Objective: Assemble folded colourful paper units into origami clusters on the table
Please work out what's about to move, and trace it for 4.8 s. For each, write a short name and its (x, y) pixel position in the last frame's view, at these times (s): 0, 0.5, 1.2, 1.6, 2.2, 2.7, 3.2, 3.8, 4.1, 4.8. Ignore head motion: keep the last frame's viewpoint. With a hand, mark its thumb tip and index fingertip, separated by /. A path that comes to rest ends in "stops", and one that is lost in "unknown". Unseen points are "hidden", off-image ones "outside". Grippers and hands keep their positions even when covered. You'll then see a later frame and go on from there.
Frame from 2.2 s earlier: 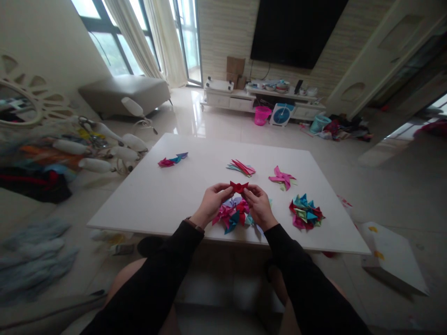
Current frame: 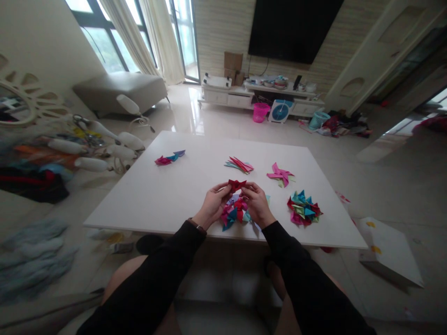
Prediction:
left hand: (232, 185)/(230, 183) (232, 185)/(230, 184) (235, 196)/(236, 186) (239, 195)/(237, 191) (235, 192)/(232, 187) (234, 194)/(235, 190) (232, 196)/(234, 185) (230, 193)/(234, 193) (231, 196)/(237, 198) (230, 196)/(236, 199)
right hand: (241, 188)/(245, 186) (242, 185)/(245, 187) (241, 188)/(244, 190) (246, 185)/(247, 187) (241, 190)/(242, 185) (242, 189)/(242, 181) (242, 190)/(243, 185) (239, 189)/(239, 185) (238, 192)/(237, 190) (237, 194)/(238, 196)

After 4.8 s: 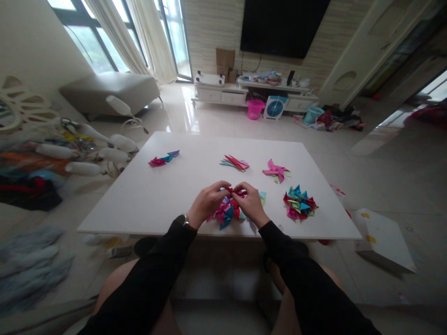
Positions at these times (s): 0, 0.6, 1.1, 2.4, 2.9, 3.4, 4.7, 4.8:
left hand: (225, 195)/(231, 197) (228, 189)/(228, 189) (232, 189)/(230, 190) (234, 193)/(231, 191) stops

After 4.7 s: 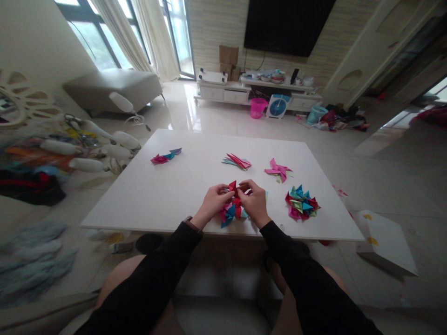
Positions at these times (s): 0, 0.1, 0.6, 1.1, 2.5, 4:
red folded paper unit: (233, 187) (233, 187) (233, 187) (236, 187) (308, 196) (274, 194)
right hand: (239, 190)/(238, 187) (239, 189)/(238, 187) (238, 189)/(238, 188) (238, 188)/(238, 188) (312, 195)/(314, 194) (276, 202)/(272, 199)

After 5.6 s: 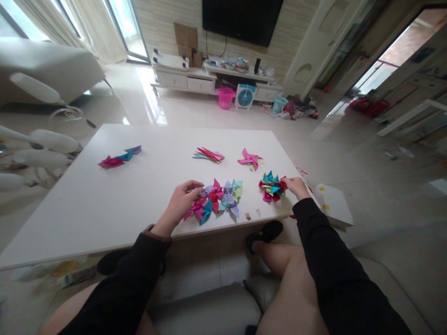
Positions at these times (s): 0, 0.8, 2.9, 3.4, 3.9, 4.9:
magenta folded paper unit: (114, 162) (114, 162) (123, 161) (196, 191) (201, 174) (202, 180)
left hand: (205, 189)/(204, 188) (206, 189)/(205, 189) (136, 165)/(134, 167) (209, 191)/(209, 190) (204, 180)/(200, 179) (200, 181)/(197, 176)
right hand: (283, 179)/(283, 184) (240, 178)/(237, 166) (207, 192)/(198, 184) (222, 171)/(220, 172) (211, 171)/(209, 171) (210, 180)/(214, 177)

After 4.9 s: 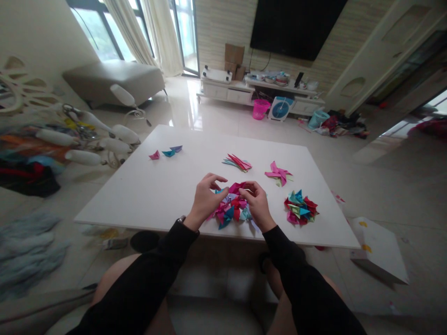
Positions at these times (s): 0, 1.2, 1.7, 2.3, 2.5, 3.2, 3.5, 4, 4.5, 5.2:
magenta folded paper unit: (235, 188) (233, 188) (238, 186) (237, 185) (236, 186) (235, 186) (236, 187) (236, 187) (242, 185) (248, 185)
left hand: (230, 188)/(228, 183) (235, 191)/(234, 187) (237, 193)/(231, 184) (237, 195)/(231, 188) (237, 194)/(230, 188) (240, 192)/(228, 194) (238, 192)/(229, 192) (239, 193)/(230, 194) (237, 190)/(232, 189) (241, 197)/(236, 190)
right hand: (239, 189)/(243, 186) (238, 194)/(234, 194) (241, 187)/(242, 189) (239, 190)/(241, 191) (238, 190)/(240, 192) (237, 192)/(238, 193) (238, 192)/(240, 191) (239, 191)/(240, 192) (245, 189)/(246, 189) (252, 186)/(252, 189)

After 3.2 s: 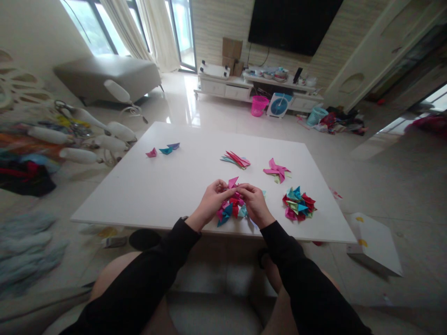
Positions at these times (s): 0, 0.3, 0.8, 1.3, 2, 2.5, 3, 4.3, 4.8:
magenta folded paper unit: (233, 183) (235, 184) (234, 184) (241, 182) (247, 182) (309, 196) (310, 203) stops
left hand: (238, 189)/(227, 191) (237, 189)/(227, 189) (238, 190)/(228, 191) (236, 187)/(230, 186) (240, 194)/(235, 187) (235, 191)/(231, 187) (234, 192)/(230, 188) (183, 168)/(185, 168) (173, 160)/(171, 156)
right hand: (236, 189)/(237, 190) (237, 188)/(239, 188) (237, 188)/(239, 189) (244, 186)/(245, 186) (250, 183)/(251, 185) (313, 196)/(312, 196) (320, 192)/(321, 191) (223, 193)/(219, 182) (229, 192)/(224, 187)

